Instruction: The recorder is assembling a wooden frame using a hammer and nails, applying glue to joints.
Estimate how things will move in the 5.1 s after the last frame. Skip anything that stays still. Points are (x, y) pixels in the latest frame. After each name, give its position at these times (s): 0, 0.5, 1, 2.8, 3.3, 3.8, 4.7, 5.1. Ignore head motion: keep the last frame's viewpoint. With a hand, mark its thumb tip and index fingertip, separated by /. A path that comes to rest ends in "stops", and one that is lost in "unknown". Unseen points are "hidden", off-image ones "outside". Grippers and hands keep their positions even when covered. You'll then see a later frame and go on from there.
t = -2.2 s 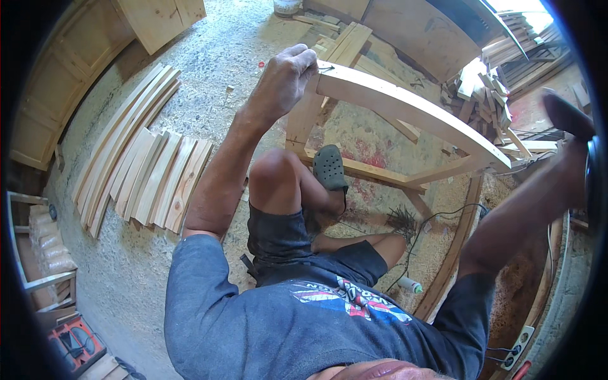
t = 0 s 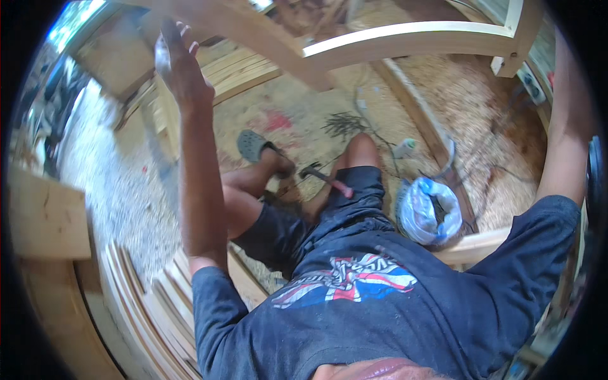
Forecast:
assembled wooden frame: (389, 43) (509, 191) (465, 320) (496, 212) stops
long curved wooden beam: hidden hidden hidden hidden (174, 123) (174, 123) (216, 132) (229, 147)
long curved wooden beam: hidden hidden hidden hidden (183, 118) (183, 118) (224, 125) (240, 137)
left hand: (172, 30)/(175, 25) outside (522, 268)/(523, 243) (171, 171)/(166, 158) (166, 258)/(169, 256) (237, 278)/(242, 276) (219, 171)/(228, 171) (223, 140)/(242, 134)

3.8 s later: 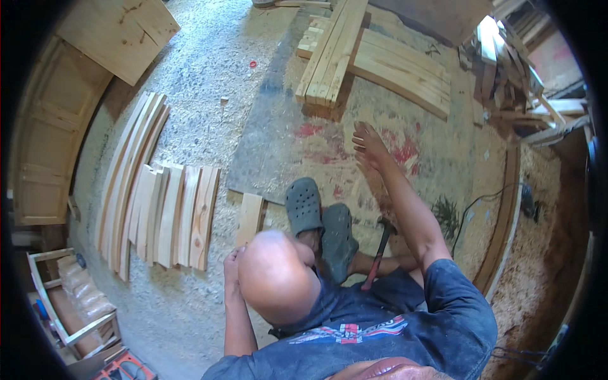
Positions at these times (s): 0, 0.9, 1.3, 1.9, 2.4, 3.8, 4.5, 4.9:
long curved wooden beam: (324, 52) (359, 114) (362, 147) (314, 128) (362, 156) (373, 151) stops
long curved wooden beam: (337, 55) (371, 114) (378, 147) (314, 145) (362, 163) (376, 161) stops
dark pencil: hidden hidden hidden hidden hidden (438, 276) (417, 258) (436, 285)
left hand: (243, 247)/(249, 248) (325, 148)/(331, 154) (359, 129)/(378, 140) (300, 163)/(297, 149) (281, 151)/(272, 151) (252, 154)/(252, 152) (281, 146)/(278, 140) (391, 210)/(394, 199)
right hand: (354, 125)/(358, 123) (360, 188)/(367, 177) (370, 258)/(369, 236) (372, 156)/(377, 122) (391, 171)/(390, 147) (436, 275)/(437, 274) (413, 269)/(415, 266) (434, 282)/(436, 282)

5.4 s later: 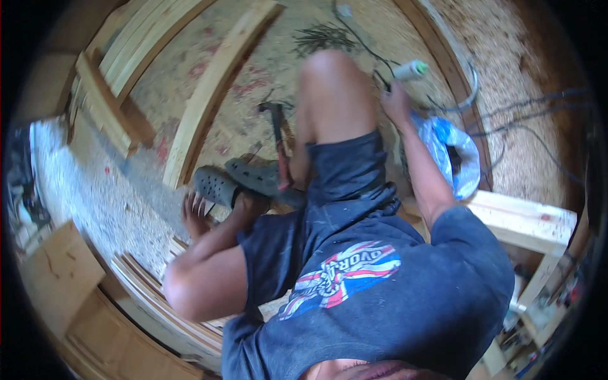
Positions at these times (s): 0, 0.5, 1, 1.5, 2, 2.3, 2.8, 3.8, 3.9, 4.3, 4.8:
long curved wooden beam: (217, 93) (217, 93) (217, 93) (217, 93) (215, 106) (219, 108) (217, 114) (206, 112) (201, 112) stops
dark pencil: (383, 81) (355, 87) (372, 28) outside (187, 124) (177, 141) (183, 145) (177, 128) (176, 126) (173, 131) (175, 141)
left hand: (209, 185)/(206, 177) (271, 190)/(270, 186) (257, 189)/(258, 182) (181, 207)/(182, 203) (182, 181)/(178, 181) (189, 184)/(183, 183) (189, 184)/(185, 185) (184, 182)/(179, 186) (181, 179)/(171, 184) (174, 164)/(165, 159) (171, 160)/(165, 158)
right hand: (383, 90)/(388, 80) (356, 95)/(360, 93) (367, 30)/(368, 27) (312, 0)/outside (184, 140)/(189, 138) (179, 158)/(186, 158) (186, 163)/(192, 160) (171, 143)/(174, 142) (171, 140)/(173, 139) (169, 145)/(167, 143) (170, 154)/(169, 151)

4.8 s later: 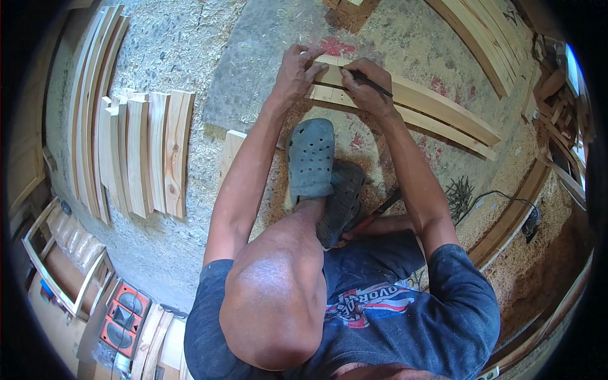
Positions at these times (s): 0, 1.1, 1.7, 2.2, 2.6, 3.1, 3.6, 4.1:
short plain wooden plank: (232, 157) (232, 157) (228, 187) (177, 154) (195, 171) (252, 156) (247, 133) (281, 177)
short knotty wooden plank: (178, 154) (178, 154) (178, 154) (178, 154) (205, 149) (301, 118) (509, 166) (486, 254)
left hand: (324, 66)/(321, 51) (233, 131)/(217, 122) (242, 186)/(216, 165) (191, 153)/(164, 135) (203, 171)/(191, 143) (248, 117)/(281, 56) (261, 138)/(233, 112) (528, 193)/(506, 155)
right hand: (345, 74)/(348, 70) (459, 163)/(465, 150) (434, 241)/(438, 235) (425, 238)/(431, 232) (439, 247)/(451, 245) (325, 153)/(333, 106) (470, 166)/(479, 149) (467, 227)/(470, 251)

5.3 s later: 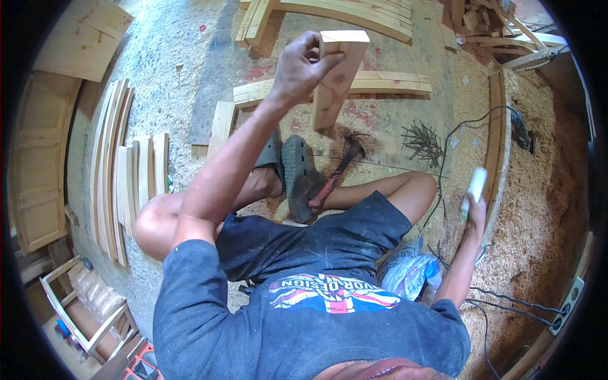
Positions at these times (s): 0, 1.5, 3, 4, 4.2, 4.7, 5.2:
long curved wooden beam: (366, 77) (366, 77) (346, 80) (302, 19) (280, 58) (205, 76) (283, 45)
short knotty wooden plank: (334, 81) (403, 85) (474, 65) (532, 95) (513, 117) (479, 110) (423, 91)
white glue bottle with green cap: (474, 190) (474, 83) (451, 218) stops
left hand: (345, 55)/(336, 42) (376, 90)/(356, 41) (348, 78)/(334, 72) (225, 52)/(199, 0) (210, 108)/(176, 47) (388, 68)/(365, 27) (391, 48)/(371, 16)
right hand: (468, 192)/(469, 193) (490, 90)/(469, 68) (422, 95)/(432, 91) (488, 84)/(492, 44) (438, 99)/(449, 53) (421, 101)/(426, 38) (385, 85)/(393, 54)

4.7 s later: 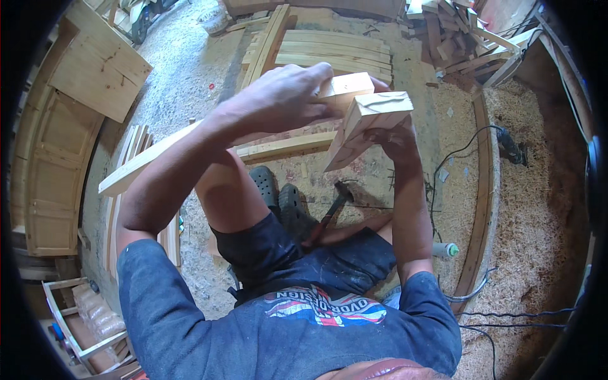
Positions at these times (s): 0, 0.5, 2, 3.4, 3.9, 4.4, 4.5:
long curved wooden beam: (204, 133) (266, 105) (345, 82) (332, 82) (352, 77) (248, 97) (246, 97)
short knotty wooden plank: (366, 128) (354, 137) (359, 127) (361, 118) (359, 119) stops
metal nail: hidden hidden hidden (406, 170) (421, 118) (367, 64) (365, 66)
left hand: (331, 117)/(313, 87) (342, 99)/(327, 74) (342, 103)/(337, 84) (343, 102)/(343, 81) (340, 100)/(334, 82) (342, 105)/(333, 88) (342, 104)/(332, 88)
right hand: (363, 137)/(367, 83) (352, 131)/(359, 102) (361, 104)/(367, 91) (403, 172)/(403, 169) (420, 124)/(416, 104) (372, 57)/(363, 28) (370, 58)/(361, 30)

